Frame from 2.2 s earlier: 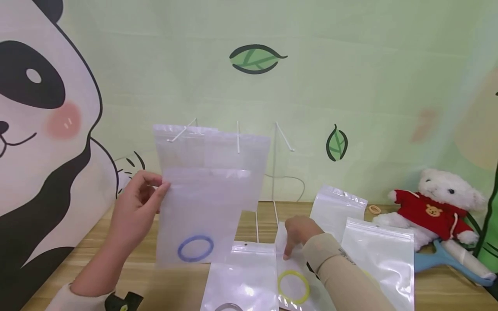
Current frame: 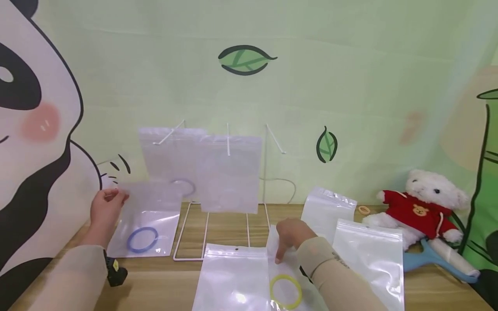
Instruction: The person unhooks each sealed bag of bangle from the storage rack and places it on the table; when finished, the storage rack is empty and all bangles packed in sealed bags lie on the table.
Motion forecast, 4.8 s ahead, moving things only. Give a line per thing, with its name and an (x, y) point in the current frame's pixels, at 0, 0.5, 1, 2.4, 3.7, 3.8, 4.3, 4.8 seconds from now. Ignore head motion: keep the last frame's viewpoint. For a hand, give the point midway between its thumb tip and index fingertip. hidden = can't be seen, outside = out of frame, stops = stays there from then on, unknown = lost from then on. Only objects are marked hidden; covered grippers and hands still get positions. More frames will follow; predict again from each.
sealed bag with blue bangle: (146, 219) (148, 221) (157, 226) stops
sealed bag with white bangle: (230, 174) (230, 174) (230, 174) (230, 174) (227, 197) (226, 197) (222, 200) (219, 201)
left hand: (132, 189) (130, 193) (143, 191) (200, 148) (197, 166) (196, 166) (194, 165) (188, 166)

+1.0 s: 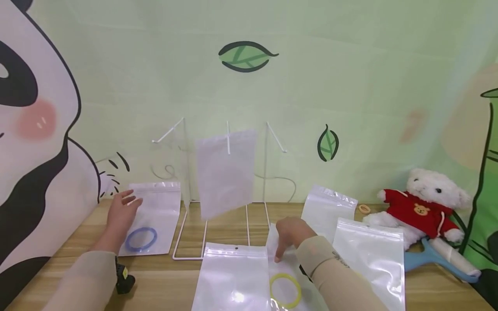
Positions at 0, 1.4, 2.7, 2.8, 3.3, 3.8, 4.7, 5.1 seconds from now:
sealed bag with white bangle: (226, 175) (226, 175) (226, 195) (225, 195) (222, 198) (219, 200) (179, 234) (153, 263)
left hand: (142, 190) (200, 146) (196, 165) (196, 165) (194, 163) (188, 165) (135, 196) (104, 215)

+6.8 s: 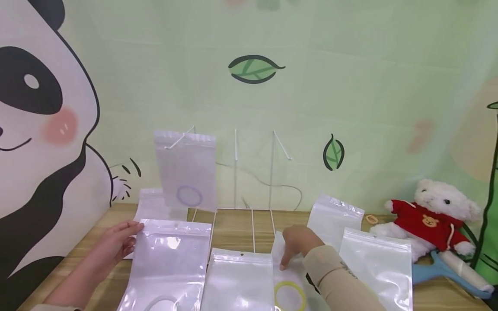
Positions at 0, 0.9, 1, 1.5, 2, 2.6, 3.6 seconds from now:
sealed bag with purple bangle: (188, 170) (188, 170) (188, 170) (188, 170) (188, 170) (184, 172) (170, 192)
left hand: (150, 221) (151, 206) (153, 201) (157, 159) (158, 141) (164, 146) (146, 151)

